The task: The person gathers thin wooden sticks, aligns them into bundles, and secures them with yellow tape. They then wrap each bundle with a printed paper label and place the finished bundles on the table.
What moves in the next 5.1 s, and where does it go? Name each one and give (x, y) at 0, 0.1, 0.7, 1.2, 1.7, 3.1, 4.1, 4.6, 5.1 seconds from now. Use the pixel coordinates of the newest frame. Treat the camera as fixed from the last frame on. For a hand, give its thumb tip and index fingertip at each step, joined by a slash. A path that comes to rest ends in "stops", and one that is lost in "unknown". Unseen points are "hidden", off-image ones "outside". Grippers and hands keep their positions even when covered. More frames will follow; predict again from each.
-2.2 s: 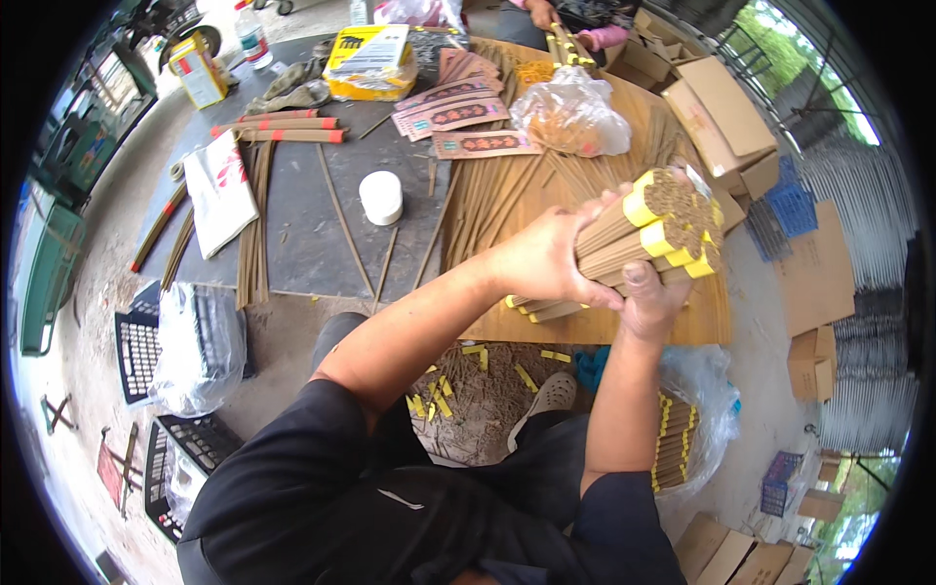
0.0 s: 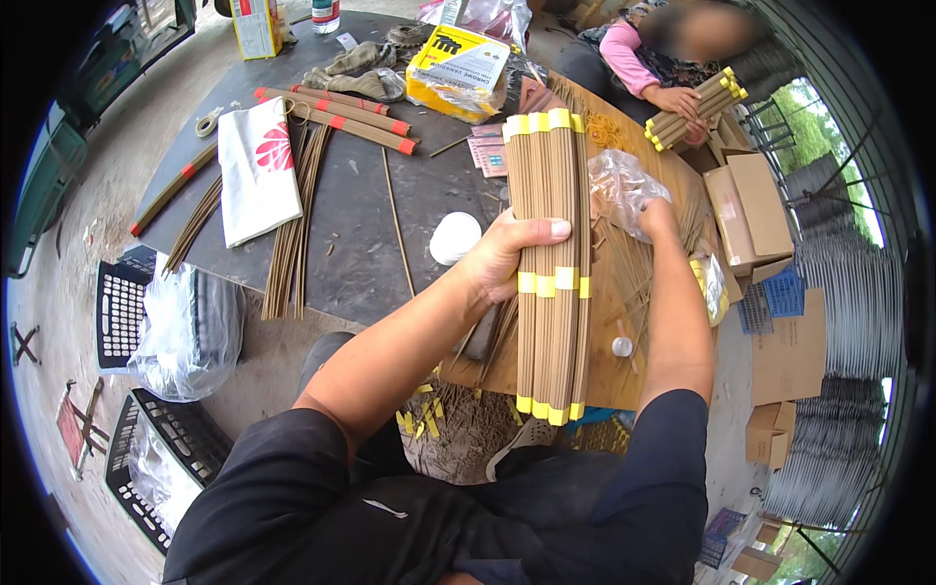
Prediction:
bundle of sticks with yellow tape: (551, 271) (548, 271) (549, 308) (552, 352) (526, 362) (558, 323) (544, 318) (539, 318) (543, 324)
clear plastic bag of rubber bands: (624, 193) (622, 192) (630, 199) (630, 199) (630, 199) (643, 197) (625, 189) (641, 199) (641, 199)
yellow rubber band: hidden hidden (683, 237) (669, 272) (650, 312) hidden hidden hidden hidden
left hand: (561, 224)/(580, 214) (558, 226)/(578, 215) (562, 270)/(591, 244) (564, 327)/(607, 291) (541, 350)/(590, 323) (573, 288)/(592, 278) (561, 285)/(581, 273) (547, 279)/(588, 268) (555, 290)/(592, 277)
right hand: (642, 215)/(640, 210) (643, 215)/(642, 209) (685, 230)/(682, 225) (627, 264)/(630, 256) (677, 328)/(683, 308) (667, 222)/(665, 217) (660, 211)/(667, 209) (596, 241)/(573, 236) (579, 251)/(569, 257)

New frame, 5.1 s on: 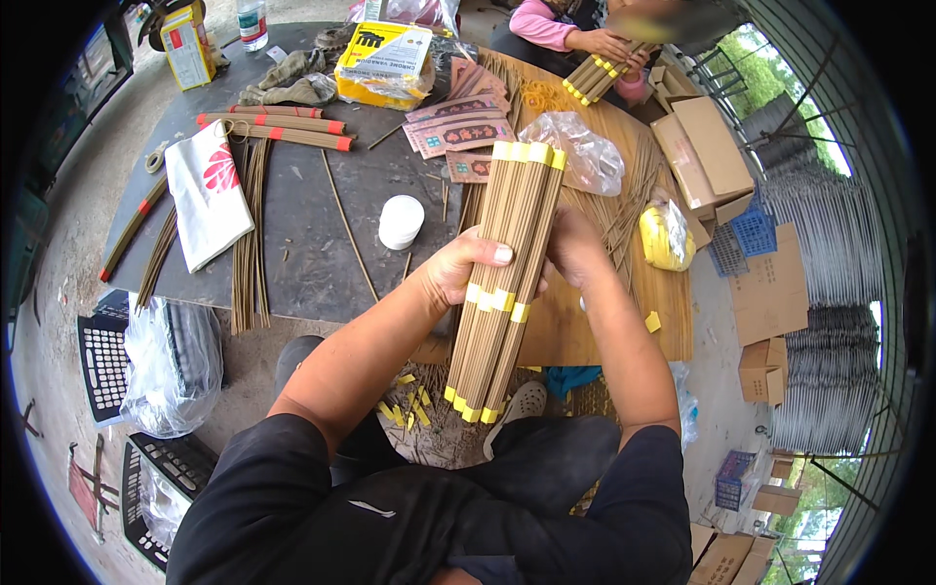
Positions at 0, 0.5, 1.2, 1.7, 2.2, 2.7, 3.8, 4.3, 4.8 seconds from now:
bundle of sticks with yellow tape: (500, 290) (485, 276) (498, 284) (496, 282) (495, 292) (487, 304) (505, 333) (532, 292) (516, 336)
yellow rubber band: hidden hidden hidden hidden hidden (602, 243) (543, 287) (537, 222) (550, 230)
left hand: (503, 253)/(543, 237) (487, 238)/(527, 220) (496, 249)/(537, 231) (496, 245)/(537, 224) (494, 257)/(537, 227) (493, 277)/(537, 248) (533, 339)/(564, 294) (561, 260)/(560, 233) (558, 226)/(549, 201)
right hand: (527, 215)/(518, 222) (608, 195)/(603, 190) (601, 159)/(604, 157) (593, 166)/(593, 153) (542, 193)/(536, 175) (620, 245)/(610, 235) (570, 182)/(564, 166) (532, 341)/(540, 283) (510, 388)/(507, 334)

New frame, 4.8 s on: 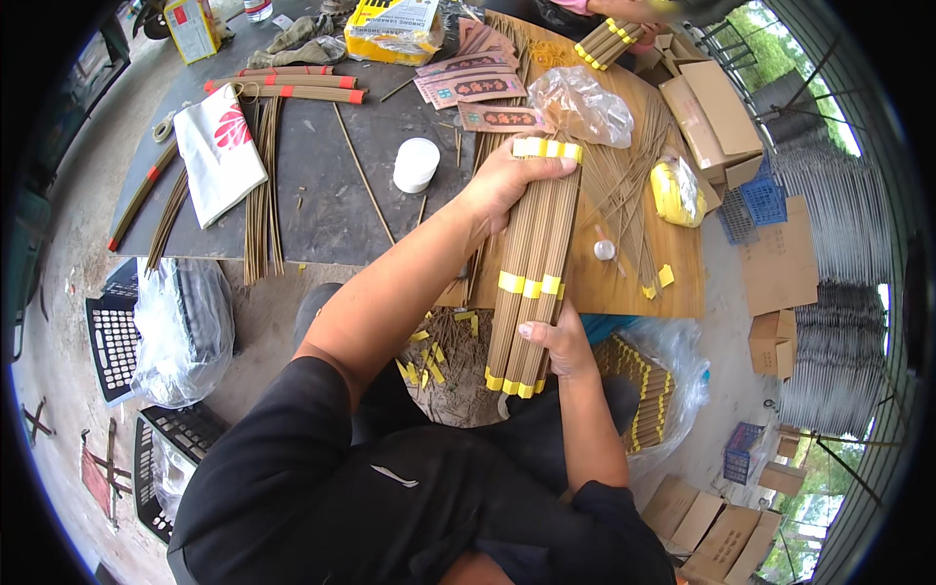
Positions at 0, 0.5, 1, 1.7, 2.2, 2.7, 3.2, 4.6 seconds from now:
bundle of sticks with yellow tape: (534, 273) (560, 235) (550, 230) (550, 248) stops
printed pink paper label: (505, 118) (505, 118) (505, 118) (505, 118) (505, 118) (505, 118) (505, 118) (562, 280)
yellow rubber band: (565, 172) (575, 182) (559, 182) (563, 198) (558, 200) (560, 198) (553, 192) (560, 200)
left hand: (574, 162)/(563, 143) (551, 262)/(515, 224) (553, 277)/(514, 235) (542, 319)/(523, 266) (535, 324)/(519, 272) (539, 350)/(521, 290) (538, 339)/(526, 284) (536, 282)/(534, 256)
right hand: (529, 326)/(524, 276) (558, 261)/(543, 248) (565, 263)/(547, 266) (555, 299)/(555, 298) (554, 305)/(547, 291) (550, 312)/(550, 288) (556, 208)/(562, 205) (567, 343)/(568, 333)

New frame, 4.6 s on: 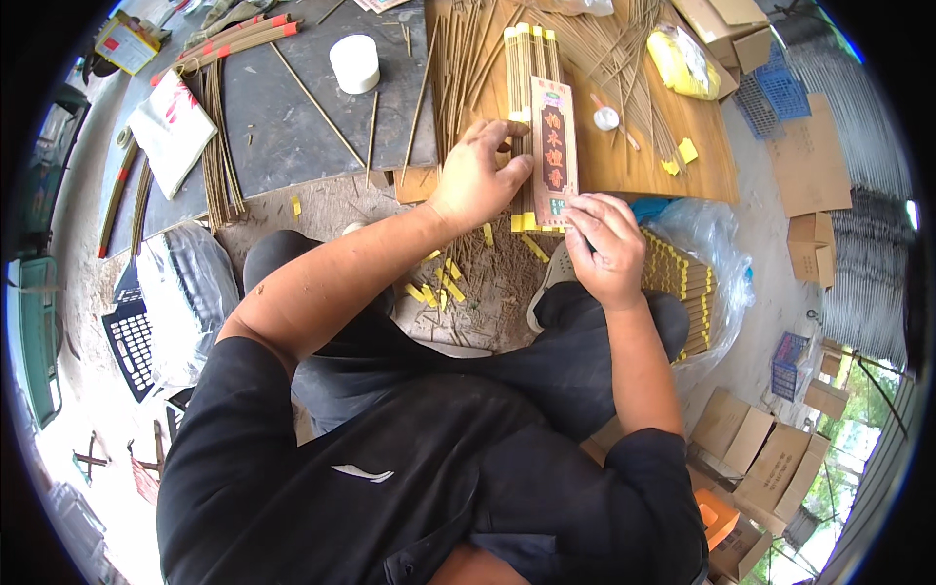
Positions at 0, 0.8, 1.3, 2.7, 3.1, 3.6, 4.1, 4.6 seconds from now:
clear plastic bag of rubber bands: (570, 4) (570, 4) (570, 4) (570, 4) (570, 4) outside stops
left hand: (525, 159)/(518, 132) (548, 212)/(559, 163) (548, 220)/(557, 166) (548, 218)/(557, 162) (548, 176)/(540, 113) (551, 129)/(538, 72) (533, 102)/(518, 61) (528, 96)/(515, 56)
right hand: (575, 225)/(573, 212) (582, 211)/(586, 184) (571, 213)/(578, 180) (563, 216)/(575, 184) (624, 65)/(623, 58) (580, 11)/(587, 11) outside outside

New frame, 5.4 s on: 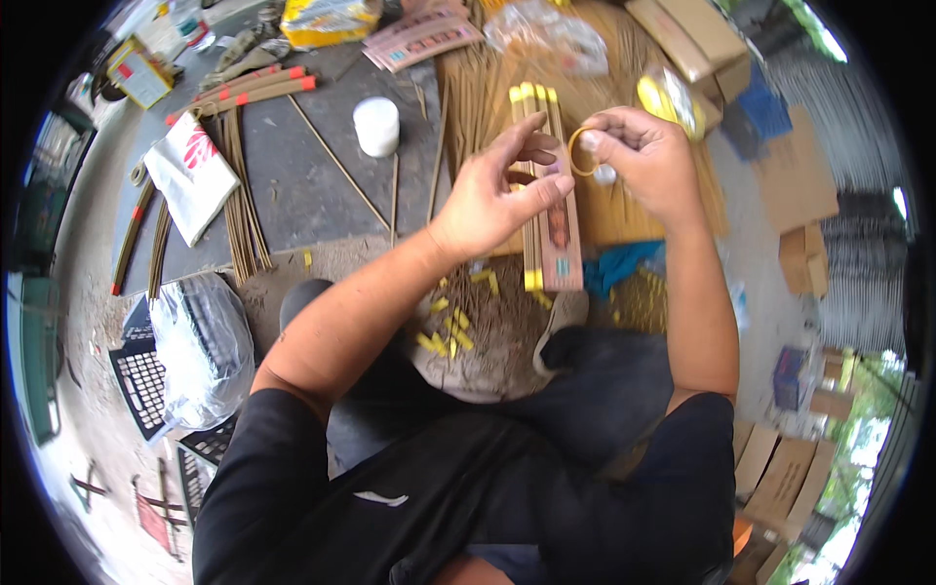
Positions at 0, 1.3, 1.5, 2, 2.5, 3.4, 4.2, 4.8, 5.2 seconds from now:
bundle of sticks with yellow tape: (544, 178) (544, 178) (544, 178) (544, 180) (543, 181) (545, 180) (538, 182) (541, 181) (600, 120)
printed pink paper label: (559, 219) (559, 219) (559, 219) (557, 211) (556, 210) (558, 209) (551, 215) (548, 216) (582, 172)
yellow rubber band: (537, 122) (537, 122) (537, 122) (539, 126) (539, 128) (541, 125) (536, 123) (545, 121) (627, 56)
yellow rubber band: (584, 152) (550, 278) (552, 271) (556, 248) (556, 246) (558, 243) (550, 255) (545, 255) (567, 216)
left hand: (564, 186)/(554, 140) (507, 293)/(500, 294) (511, 284)/(507, 285) (523, 259)/(515, 264) (520, 254)/(515, 232) (546, 232)/(541, 194) (540, 184)/(519, 174) (550, 172)/(532, 175) (603, 137)/(579, 93)
right hand: (591, 134)/(587, 125) (614, 260)/(581, 251) (605, 255)/(580, 249) (590, 241)/(568, 244) (594, 254)/(585, 251) (590, 198)/(591, 193) (565, 167)/(564, 165) (571, 162)/(556, 170) (619, 134)/(605, 120)

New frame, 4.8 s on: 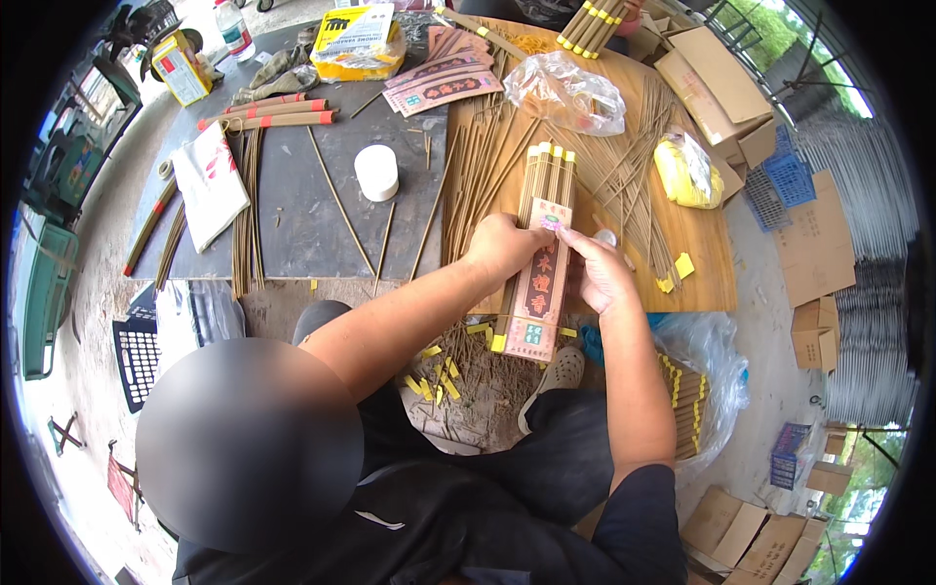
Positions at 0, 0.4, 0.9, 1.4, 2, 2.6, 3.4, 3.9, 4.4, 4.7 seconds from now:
bundle of sticks with yellow tape: (537, 243) (595, 186) (595, 181) (616, 183) (640, 356) (647, 360) (669, 335) (688, 422) (684, 272) (595, 228)
printed pink paper label: (540, 279) (569, 240) (559, 240) (591, 233) hidden hidden hidden hidden hidden (572, 288)
yellow rubber band: (548, 181) (631, 117) (618, 162) (618, 201) (641, 364) (649, 364) (799, 372) (841, 467) (803, 216) (633, 131)
yellow rubber band: (531, 319) (546, 286) hidden hidden hidden hidden hidden hidden hidden (543, 344)
left hand: (545, 235)/(530, 236) (592, 206)/(577, 155) (581, 225)/(567, 154) (588, 254)/(578, 180) (613, 319)/(641, 251) (614, 333)/(643, 262) (607, 362)/(664, 247) (681, 391)/(671, 334) (633, 331)/(633, 223) (615, 239)/(605, 222)
right hand: (568, 226)/(554, 233) (610, 203)/(600, 187) (594, 218)/(597, 183) (583, 247)/(598, 196) (633, 338)/(693, 285) (643, 349)/(695, 290) (684, 352)/(702, 262) (730, 442)/(769, 418) (684, 289)/(679, 225) (627, 205)/(613, 186)

